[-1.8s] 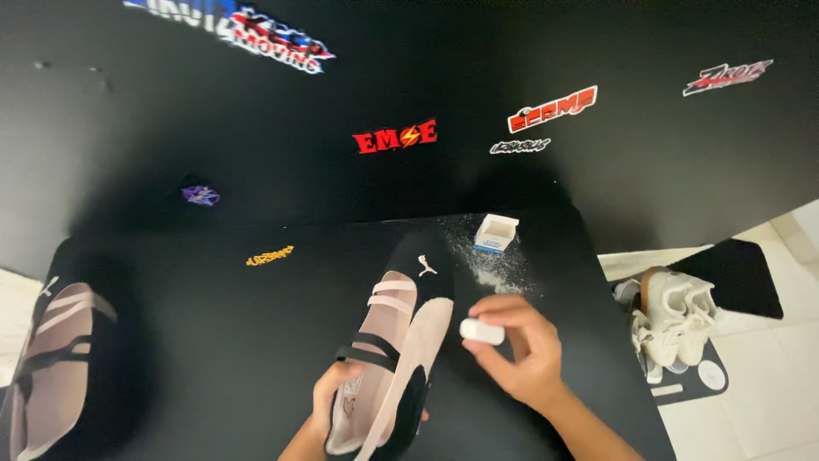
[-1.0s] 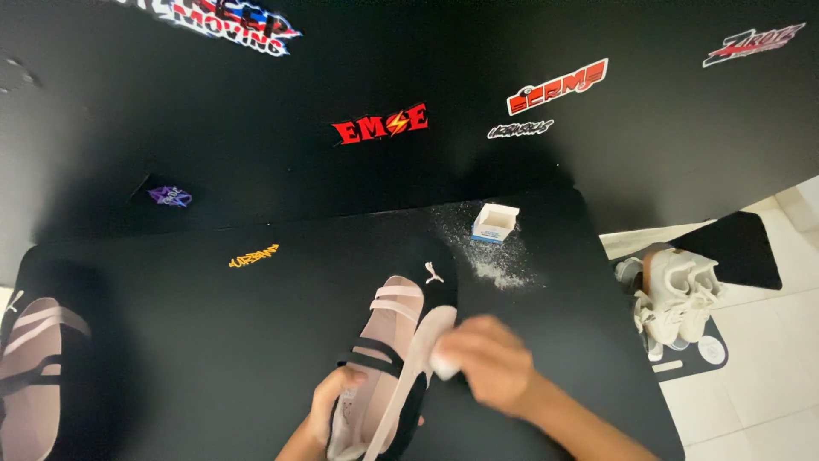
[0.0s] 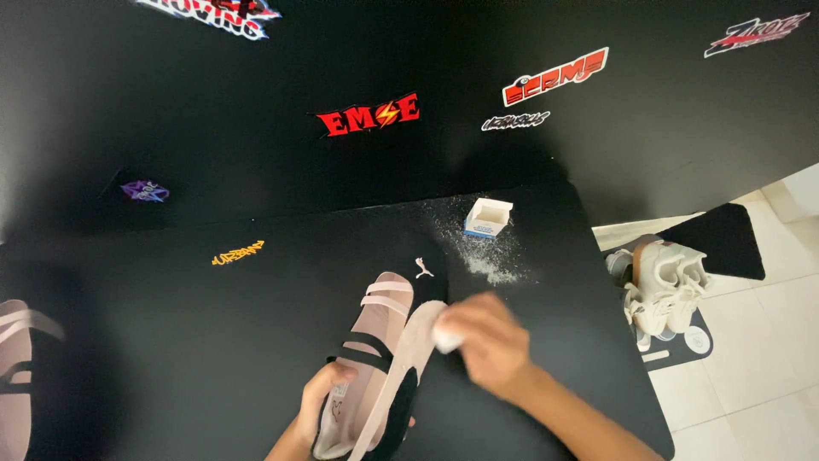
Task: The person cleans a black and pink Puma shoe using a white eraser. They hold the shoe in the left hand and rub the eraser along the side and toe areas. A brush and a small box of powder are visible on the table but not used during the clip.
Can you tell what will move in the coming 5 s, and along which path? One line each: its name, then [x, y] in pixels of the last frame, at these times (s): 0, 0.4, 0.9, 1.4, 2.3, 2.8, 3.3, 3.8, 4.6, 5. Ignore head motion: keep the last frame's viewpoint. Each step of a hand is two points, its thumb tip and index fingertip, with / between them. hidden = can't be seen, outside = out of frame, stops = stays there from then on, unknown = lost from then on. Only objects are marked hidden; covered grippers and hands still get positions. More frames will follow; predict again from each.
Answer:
black and pink Puma shoe: [380, 355] [379, 355] [381, 355] [378, 356] [375, 363] [367, 358] [369, 361] [362, 366] [371, 363] [376, 363]
white eraser block: [447, 338] [432, 370] [451, 329] [431, 379] [442, 369] [448, 343] [445, 355] [425, 399] [431, 378] [453, 334]
left hand: [353, 369]/[406, 382] [353, 370]/[406, 384] [349, 371]/[409, 390] [352, 372]/[406, 382] [344, 381]/[369, 381] [331, 408]/[353, 401] [335, 386]/[356, 384] [351, 397]/[357, 374] [332, 407]/[335, 395] [337, 384]/[344, 380]
right hand: [460, 323]/[440, 330] [455, 352]/[429, 353] [466, 325]/[443, 332] [452, 364]/[428, 364] [435, 366]/[435, 343] [439, 347]/[442, 323] [434, 366]/[434, 341] [427, 396]/[424, 365] [437, 364]/[430, 358] [450, 332]/[451, 331]

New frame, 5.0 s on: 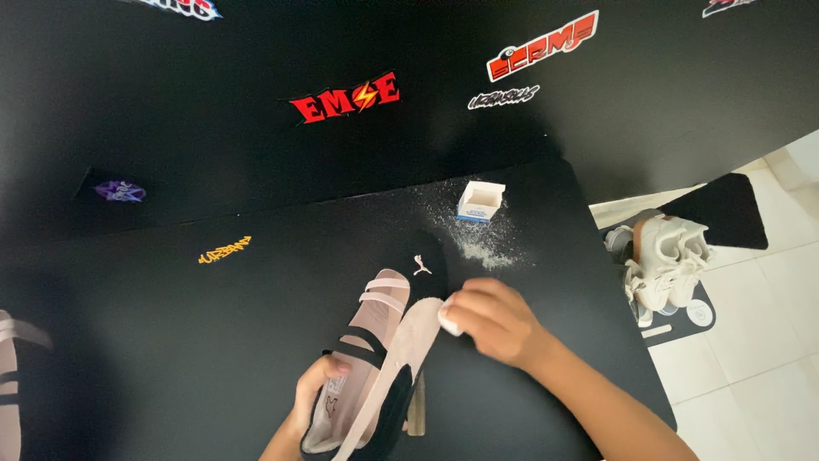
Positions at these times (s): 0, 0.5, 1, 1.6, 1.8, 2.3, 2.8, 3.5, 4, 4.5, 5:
white eraser block: [450, 320] [427, 365] [455, 309] [444, 315] [450, 313] [435, 353] [439, 347] [437, 338] [438, 320] [444, 327] [449, 322]
left hand: [340, 373]/[347, 369] [348, 367]/[400, 376] [345, 364]/[401, 369] [340, 367]/[368, 351] [345, 380]/[378, 376] [342, 373]/[357, 363] [341, 377]/[386, 384] [337, 376]/[353, 364] [362, 379]/[361, 348] [363, 397]/[341, 302] [301, 384]/[355, 314]
right hand: [447, 318]/[448, 318] [432, 355]/[432, 355] [472, 322]/[462, 324] [432, 333]/[432, 311] [436, 326]/[448, 306] [424, 361]/[438, 346] [426, 367]/[440, 343] [425, 362]/[441, 342] [432, 335]/[441, 311] [433, 345]/[448, 326] [451, 344]/[451, 317]

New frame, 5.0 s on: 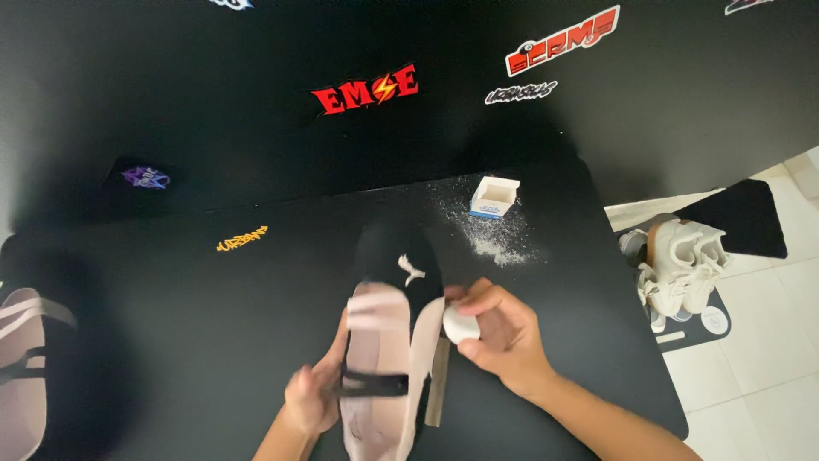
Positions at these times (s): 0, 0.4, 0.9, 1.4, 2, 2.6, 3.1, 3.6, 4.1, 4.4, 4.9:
black and pink Puma shoe: [388, 348] [361, 363] [367, 376] [368, 379] stops
white eraser block: [461, 324] [421, 383] [433, 355] [433, 368] [431, 357] [428, 356] [421, 395] [429, 366] [432, 358] [429, 370] [434, 351]
left hand: [313, 379]/[367, 313] [377, 369]/[363, 336] [385, 386]/[364, 362] [392, 386]/[367, 376] [392, 373]/[375, 353] [393, 373]/[384, 343] [395, 374]/[388, 342] [397, 377]/[390, 347] stops
right hand: [462, 346]/[462, 319] [418, 410]/[426, 379] [424, 376]/[437, 355] [420, 393]/[432, 375] [424, 371]/[430, 350] [420, 374]/[428, 360] [413, 407]/[421, 385] [419, 378]/[427, 364] [419, 387]/[424, 366] [419, 397]/[424, 373] [427, 378]/[427, 356]

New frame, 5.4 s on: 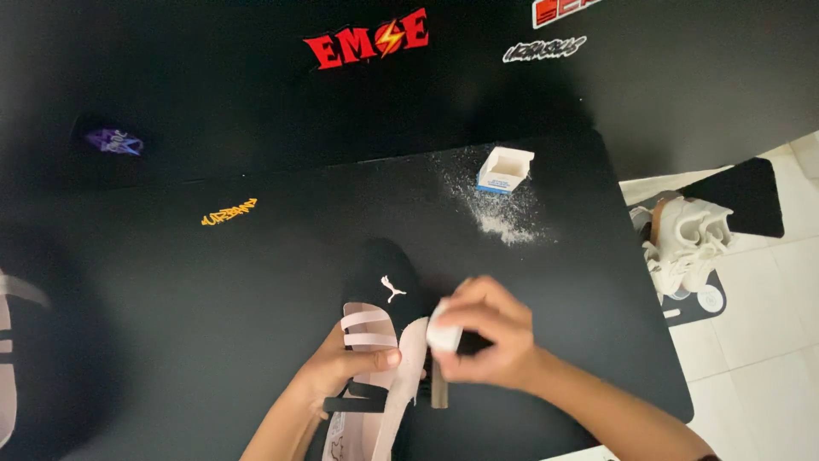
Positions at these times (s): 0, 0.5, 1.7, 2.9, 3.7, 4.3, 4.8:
white eraser block: [444, 328] [433, 374] [432, 389] [441, 325] [424, 386] [423, 393] [431, 361]
right hand: [427, 358]/[434, 335] [422, 381]/[426, 364] [420, 396]/[427, 374] [426, 355]/[429, 329] [415, 391]/[420, 370] [419, 408]/[422, 377] [420, 370]/[431, 349]

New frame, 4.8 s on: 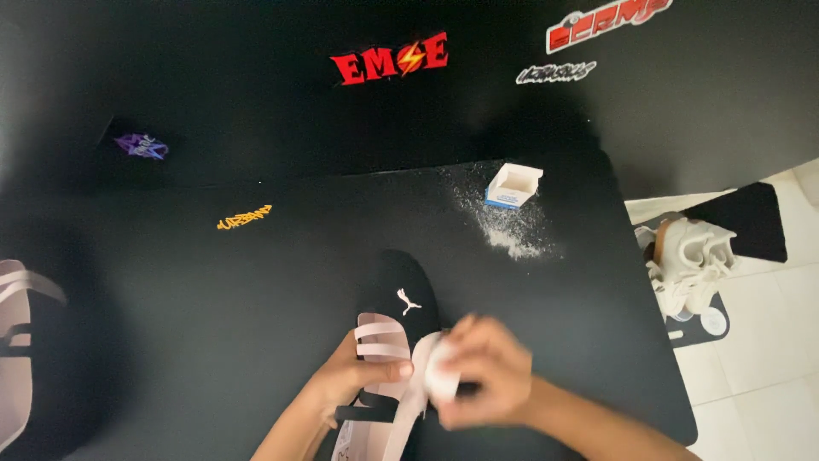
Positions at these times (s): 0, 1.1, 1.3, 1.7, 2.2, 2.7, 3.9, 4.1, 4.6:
white eraser block: [442, 371] [449, 364] [449, 365] [448, 349] [451, 337] [436, 408] [456, 338] [434, 409] [455, 336]
right hand: [430, 381]/[442, 360] [438, 391]/[445, 367] [443, 399]/[446, 367] [438, 375]/[444, 352] [437, 374]/[448, 349] [434, 435]/[437, 391] [446, 353]/[452, 336] [439, 438]/[432, 393] [445, 350]/[448, 329]

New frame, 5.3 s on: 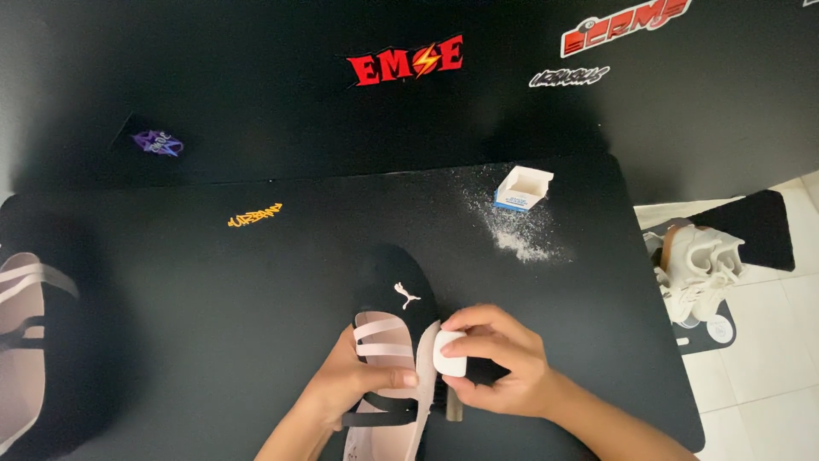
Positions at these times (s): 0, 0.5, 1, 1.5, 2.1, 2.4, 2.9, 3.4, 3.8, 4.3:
black and pink Puma shoe: [390, 362] [389, 360] [391, 360] [389, 357] [390, 357] [388, 355] [383, 351] [384, 346] [380, 344] [381, 339]
white eraser block: [449, 352] [447, 358] [445, 359] [441, 368] [441, 372] [444, 333] [434, 326] [436, 322] [434, 336] [439, 312]
left hand: [415, 379]/[406, 337] [414, 375]/[403, 334] [414, 373]/[398, 329] [413, 369]/[397, 328] [415, 372]/[403, 330] [413, 361]/[401, 317] [408, 345]/[389, 307] [409, 339]/[390, 300] [402, 345]/[390, 309] [405, 328]/[392, 292]
right hand: [446, 371]/[446, 350] [442, 377]/[450, 352] [435, 379]/[447, 361] [433, 401]/[444, 377] [432, 389]/[445, 372] [435, 345]/[449, 331] [426, 337]/[440, 325] [430, 336]/[440, 324] [427, 352]/[438, 336] [435, 327]/[437, 308]

